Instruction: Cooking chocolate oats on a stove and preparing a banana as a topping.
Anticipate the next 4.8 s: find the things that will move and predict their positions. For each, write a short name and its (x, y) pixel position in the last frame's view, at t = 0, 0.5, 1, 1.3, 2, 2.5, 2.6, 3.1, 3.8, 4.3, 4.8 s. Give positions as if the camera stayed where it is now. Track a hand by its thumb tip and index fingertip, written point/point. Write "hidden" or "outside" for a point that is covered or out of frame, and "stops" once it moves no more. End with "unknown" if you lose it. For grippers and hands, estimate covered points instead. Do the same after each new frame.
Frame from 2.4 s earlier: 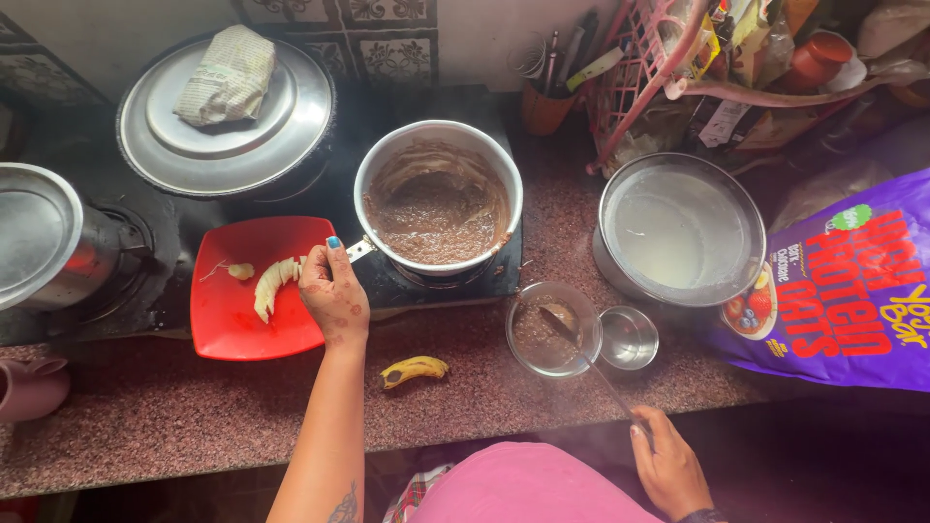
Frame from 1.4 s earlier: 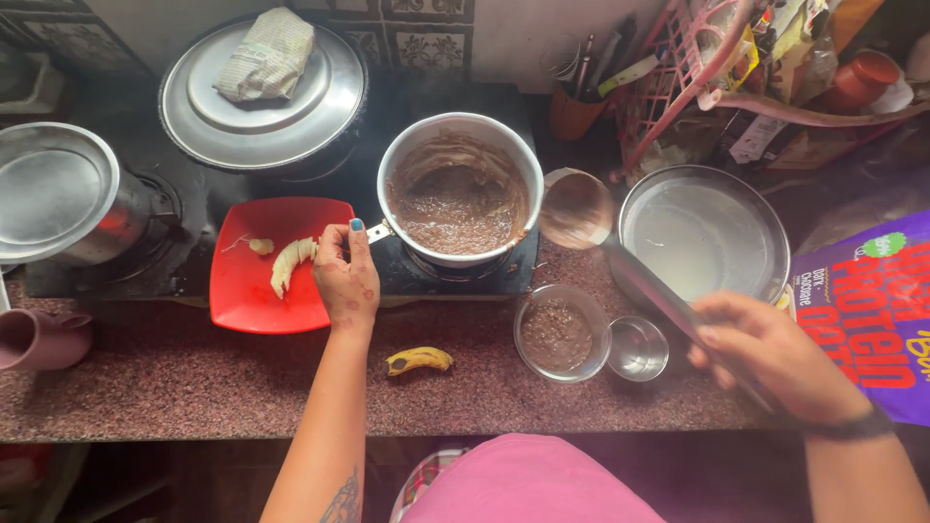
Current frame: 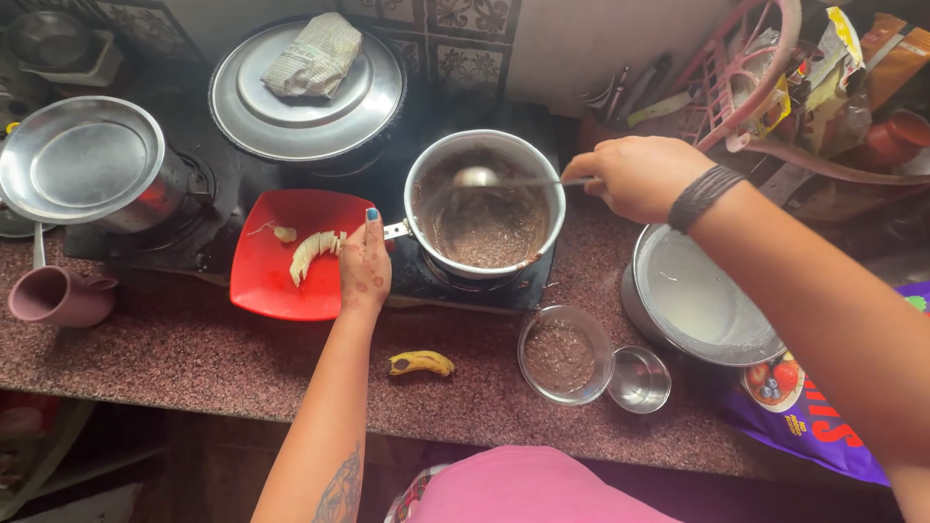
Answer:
long-handled steel ladle: (545, 182) (538, 255) (534, 255) (573, 277) (637, 403) (630, 391) (632, 394) (636, 404) (639, 394) (637, 273) (533, 228)
left hand: (375, 212)/(386, 246) (399, 215)/(414, 250) (395, 214)/(413, 249) (389, 216)/(409, 253) (388, 216)/(409, 247) (382, 218)/(403, 245) (382, 217)/(401, 248) (379, 216)/(400, 246) (381, 215)/(404, 245) (391, 207)/(403, 250) (404, 207)/(409, 251)
right hand: (587, 192)/(565, 178) (579, 268)/(562, 256) (572, 288)/(553, 275) (617, 315)/(593, 296) (678, 458)/(669, 437) (666, 438)/(665, 416) (671, 442)/(667, 417) (681, 452)/(675, 426) (692, 450)/(680, 430) (689, 314)/(662, 293) (595, 243)/(539, 230)

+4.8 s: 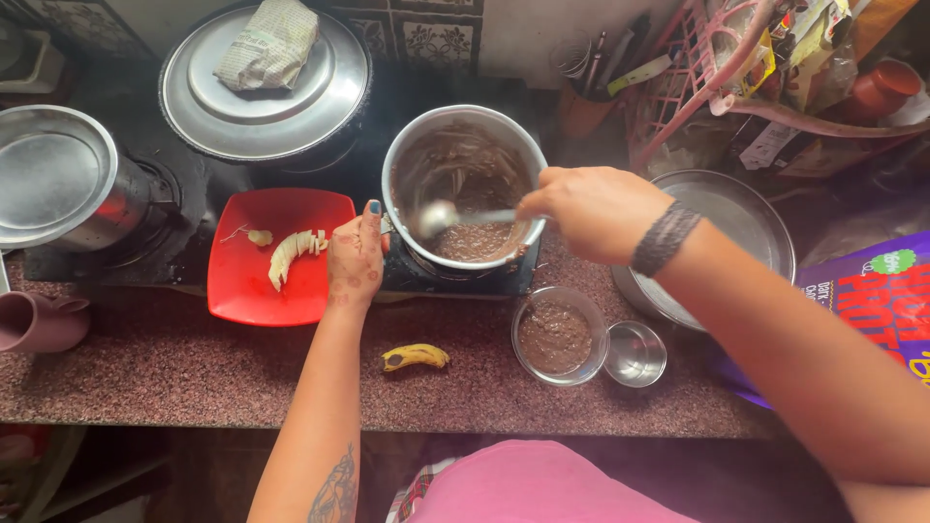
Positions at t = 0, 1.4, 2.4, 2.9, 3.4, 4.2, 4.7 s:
steel saucepan: (464, 187) (487, 203) (496, 206) (495, 200) (478, 189) (470, 184) (470, 183)
long-handled steel ladle: (509, 215) (557, 233) (540, 286) (526, 263) (641, 341) (616, 384) (616, 386)
left hand: (374, 203)/(384, 249) (395, 206)/(403, 242) (418, 220)/(425, 252) (412, 218)/(421, 250) (382, 203)/(396, 240) (372, 201)/(388, 245) (374, 200)/(389, 244)
right hand: (573, 225)/(515, 215) (624, 249)/(579, 232) (579, 311)/(553, 288) (556, 297)/(539, 270) (678, 382)/(659, 365) (657, 432)/(656, 413) (657, 435)/(658, 418)

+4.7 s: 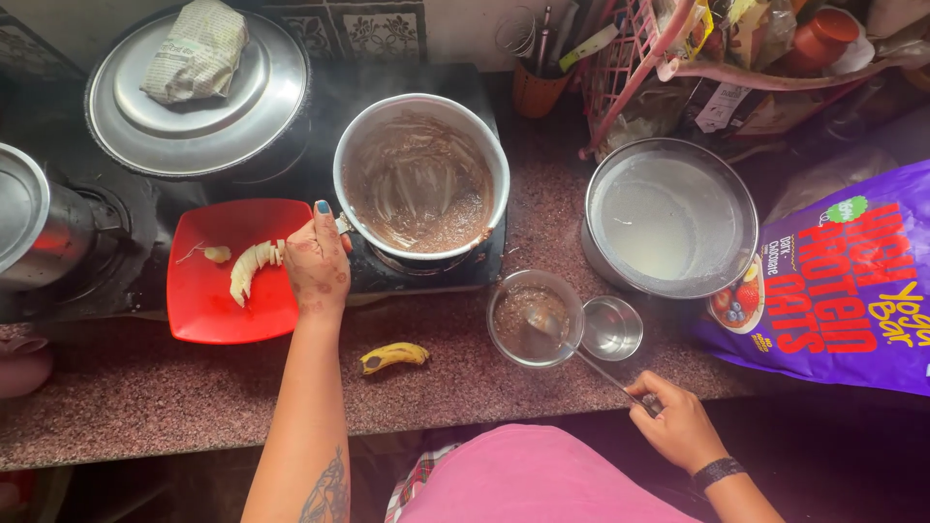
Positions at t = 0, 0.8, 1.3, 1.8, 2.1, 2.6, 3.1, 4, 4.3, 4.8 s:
steel saucepan: (420, 177) (424, 180) (441, 189) (448, 194) (442, 189) (414, 179) stops
long-handled steel ladle: (591, 365) (635, 381) (533, 202) (512, 265) (471, 260) (555, 292) (594, 360) (588, 364) (591, 362) (595, 356)
left hand: (322, 203)/(345, 246) (326, 206)/(347, 248) (348, 216)/(366, 246) (357, 220)/(372, 248) (352, 219)/(366, 248) (320, 217)/(345, 253) (315, 216)/(341, 250) (317, 214)/(342, 253) stops
right hand: (634, 408)/(634, 391) (654, 408)/(654, 400) (574, 236)/(559, 218) (532, 284)/(517, 276) (493, 275)/(472, 268) (601, 339)/(574, 320) (619, 393)/(629, 392) (624, 409)/(627, 398) (620, 404)/(624, 394) (624, 388)/(628, 382)

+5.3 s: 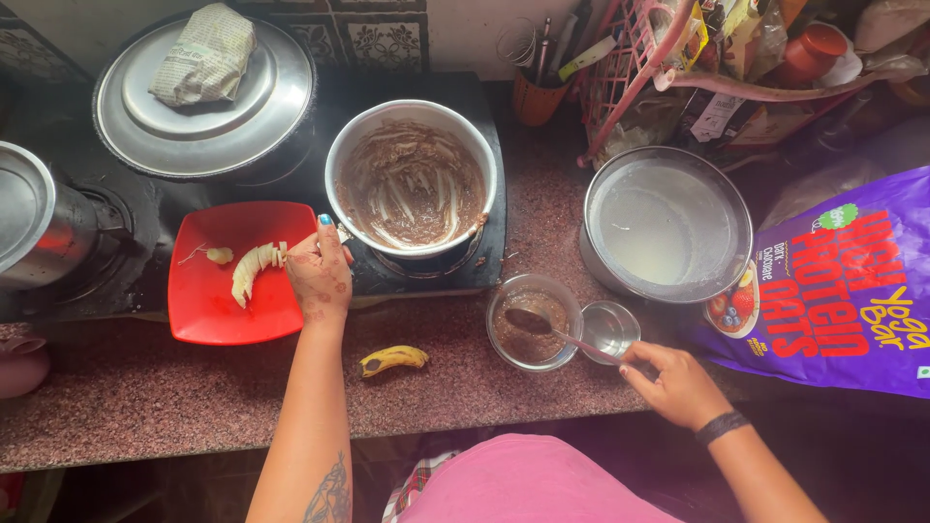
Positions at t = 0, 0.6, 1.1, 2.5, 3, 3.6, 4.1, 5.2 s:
steel saucepan: (410, 179) (409, 176) (443, 205) (434, 204) (442, 201) stops
long-handled steel ladle: (589, 349) (620, 314) (520, 202) (487, 180) (493, 176) (503, 221) (513, 213) (510, 173)
left hand: (324, 218)/(344, 261) (321, 211)/(345, 248) (355, 229)/(367, 266) (350, 228)/(352, 266) (359, 223)/(362, 253) (371, 215)/(372, 245) (370, 216)/(373, 246) (377, 220)/(375, 249)
right hand: (626, 369)/(628, 359) (657, 331)/(654, 332) (545, 224)/(524, 197) (545, 212)/(492, 194) (551, 205)/(501, 185) (558, 212)/(502, 210) (583, 222)/(526, 222) (524, 191)/(526, 189)

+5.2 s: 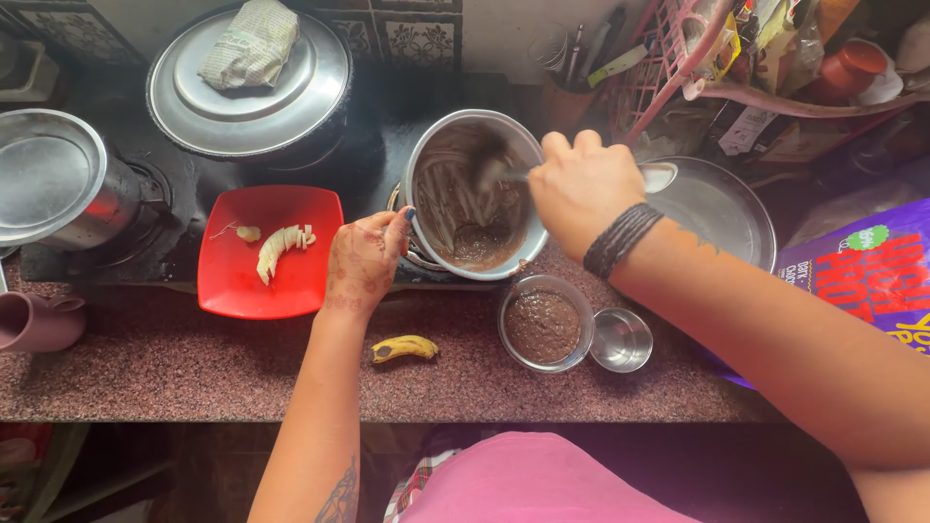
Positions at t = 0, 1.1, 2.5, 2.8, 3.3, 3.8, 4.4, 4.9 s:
steel saucepan: (477, 196) (499, 208) (457, 182) (460, 184) (467, 188) (478, 195) stops
long-handled steel ladle: (541, 174) (547, 263) (599, 340) (604, 334) (621, 349) (583, 201) (539, 252) (546, 240)
left hand: (407, 210)/(402, 239) (440, 220)/(435, 245) (378, 201)/(383, 242) (380, 203)/(386, 241) (390, 209)/(397, 239) (405, 213)/(410, 240) stops
right hand: (553, 193)/(555, 191) (593, 277)/(547, 253) (618, 354)/(627, 349) (627, 347)/(642, 345) (649, 364)/(664, 360) (630, 227)/(617, 213) (557, 259)/(542, 261) (570, 252)/(559, 242)

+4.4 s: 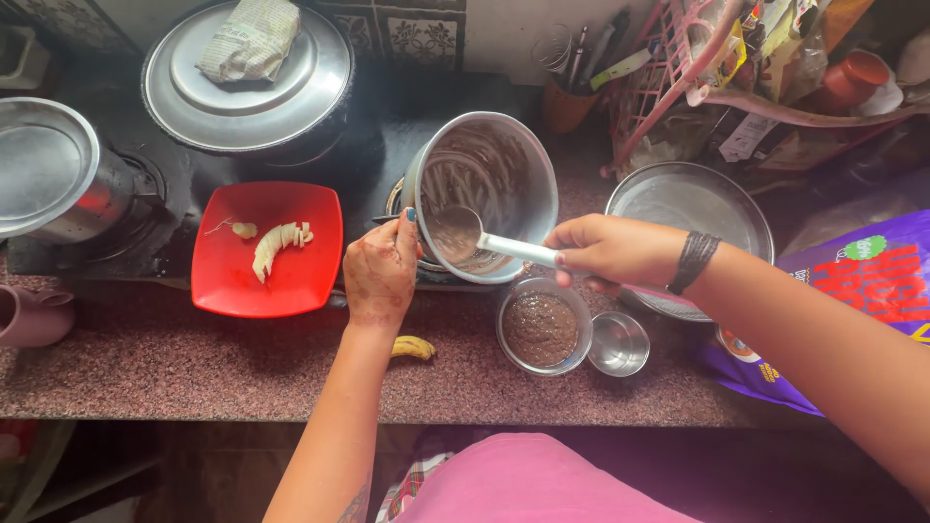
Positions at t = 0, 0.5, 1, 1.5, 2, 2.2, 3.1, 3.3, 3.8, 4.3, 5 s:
steel saucepan: (482, 199) (485, 200) (483, 198) (493, 206) (477, 188) (476, 189) (448, 180) stops
long-handled steel ladle: (541, 256) (548, 243) (550, 199) (534, 243) (525, 232) (542, 235) (601, 286) (606, 334) (602, 354) (607, 369) (605, 353)
left hand: (408, 213)/(413, 241) (413, 214)/(414, 239) (411, 212)/(414, 239) (424, 209)/(422, 236) (399, 206)/(404, 233) (396, 208)/(402, 237) (368, 209)/(377, 245) stops
right hand: (559, 263)/(543, 265) (572, 256)/(561, 245) (567, 215)/(550, 205) (565, 249)/(544, 239) (527, 229)/(509, 227) (546, 229)/(526, 229) (609, 322)/(600, 304) (624, 355)/(618, 333) (625, 388)/(613, 355) (629, 397)/(614, 362) (627, 372)/(611, 348)

